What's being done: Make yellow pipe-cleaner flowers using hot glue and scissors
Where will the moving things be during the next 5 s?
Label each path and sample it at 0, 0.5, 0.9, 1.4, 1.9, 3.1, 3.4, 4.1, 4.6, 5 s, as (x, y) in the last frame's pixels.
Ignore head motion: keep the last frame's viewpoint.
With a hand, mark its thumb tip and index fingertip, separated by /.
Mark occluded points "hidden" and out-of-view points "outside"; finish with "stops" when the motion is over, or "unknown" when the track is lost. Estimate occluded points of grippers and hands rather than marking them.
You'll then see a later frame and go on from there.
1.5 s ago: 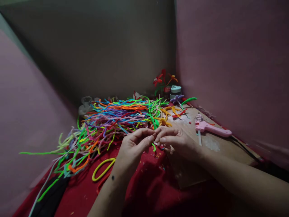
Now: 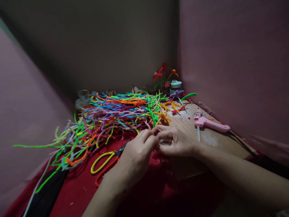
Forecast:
yellow pipe-cleaner flower with green leaf: (162, 119) (162, 119) (162, 119) (162, 119) (162, 119) (161, 99) (155, 93) (152, 98) (145, 109) (141, 115)
tape roll with white perforated core: (165, 142) (165, 149) (164, 150) (163, 150) (182, 149) (176, 149) stops
left hand: (154, 146)/(159, 146) (155, 151)/(159, 155) (149, 151)/(155, 151) (157, 158)/(154, 153) (146, 141)/(144, 145) (145, 130)/(147, 135) (147, 127)/(143, 133) (149, 134)/(146, 139) (141, 128)/(138, 121) (147, 132)/(145, 125)
right hand: (156, 148)/(155, 151) (160, 155)/(157, 157) (159, 155)/(153, 155) (156, 160)/(154, 147) (172, 153)/(171, 144) (145, 127)/(146, 130) (145, 125)/(147, 128) (146, 130)/(147, 130) (145, 131)/(148, 134) (142, 139)/(145, 145)

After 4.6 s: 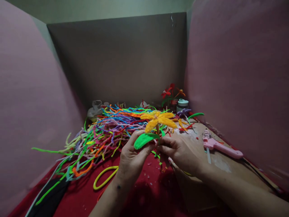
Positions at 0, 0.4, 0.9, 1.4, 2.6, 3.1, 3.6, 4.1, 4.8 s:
yellow pipe-cleaner flower with green leaf: (157, 125) (153, 130) (153, 131) (153, 131) (151, 136) (150, 139) (147, 132) (183, 100) (177, 106)
left hand: (154, 144)/(151, 136) (159, 148)/(158, 142) (156, 150)/(160, 145) (154, 154)/(161, 144) (156, 145)/(155, 148) (156, 148)/(154, 146) (147, 138)/(149, 139) (155, 148)/(157, 152) (158, 157)/(159, 159)
right hand: (157, 147)/(159, 151) (153, 155)/(155, 162) (152, 156)/(154, 163) (152, 157)/(154, 162) (153, 159)/(156, 170) (152, 164)/(160, 175) (152, 158)/(154, 160) (180, 117)/(182, 121) (173, 117)/(175, 116)

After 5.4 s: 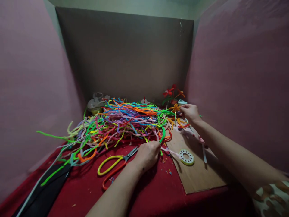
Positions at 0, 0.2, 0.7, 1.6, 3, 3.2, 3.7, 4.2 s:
yellow pipe-cleaner petal: (172, 121) (172, 121) (172, 121) (172, 121) (170, 119) (166, 125) (159, 129) (161, 135)
yellow pipe-cleaner petal: hidden hidden hidden hidden (172, 126) (168, 132) (171, 133) (172, 132)
left hand: (159, 148)/(159, 151) (156, 142)/(157, 145) (154, 140)/(155, 141) (160, 145)/(161, 149) (160, 139)/(161, 139) (166, 129)/(164, 128) (163, 125)/(162, 126) (170, 133)/(167, 130)

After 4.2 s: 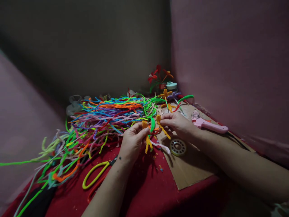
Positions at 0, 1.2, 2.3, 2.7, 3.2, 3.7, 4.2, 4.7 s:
yellow pipe-cleaner petal: (146, 131) (156, 134) (157, 136) (155, 135) (151, 133) (149, 131) (137, 125) (132, 123)
yellow pipe-cleaner petal: (160, 124) (161, 123) (161, 124) (166, 131) (166, 131) (166, 131) (166, 131) hidden
pink hot glue gun: (206, 125) (206, 125) (206, 125) (206, 125) (199, 122) (189, 111) (167, 87) (160, 117)
left hand: (153, 129)/(151, 125) (156, 134)/(161, 137) (161, 131)/(161, 136) (159, 133)/(156, 138) (154, 132)/(150, 134) (150, 130)/(147, 133) (138, 125)/(138, 125) (135, 125)/(134, 126)
right hand: (160, 124)/(163, 126) (159, 121)/(161, 125) (159, 122)/(158, 124) (164, 122)/(159, 118) (206, 127)/(199, 114) unknown

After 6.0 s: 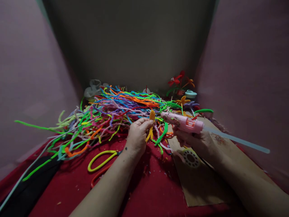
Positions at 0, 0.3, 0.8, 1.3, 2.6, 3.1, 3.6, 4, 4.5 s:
right hand: (176, 133)/(174, 130) (177, 133)/(173, 128) (176, 133)/(170, 120) (176, 132)/(169, 119) (176, 131)/(165, 121) (177, 134)/(167, 120) (177, 133)/(168, 123) (177, 134)/(168, 121) (177, 133)/(167, 120)

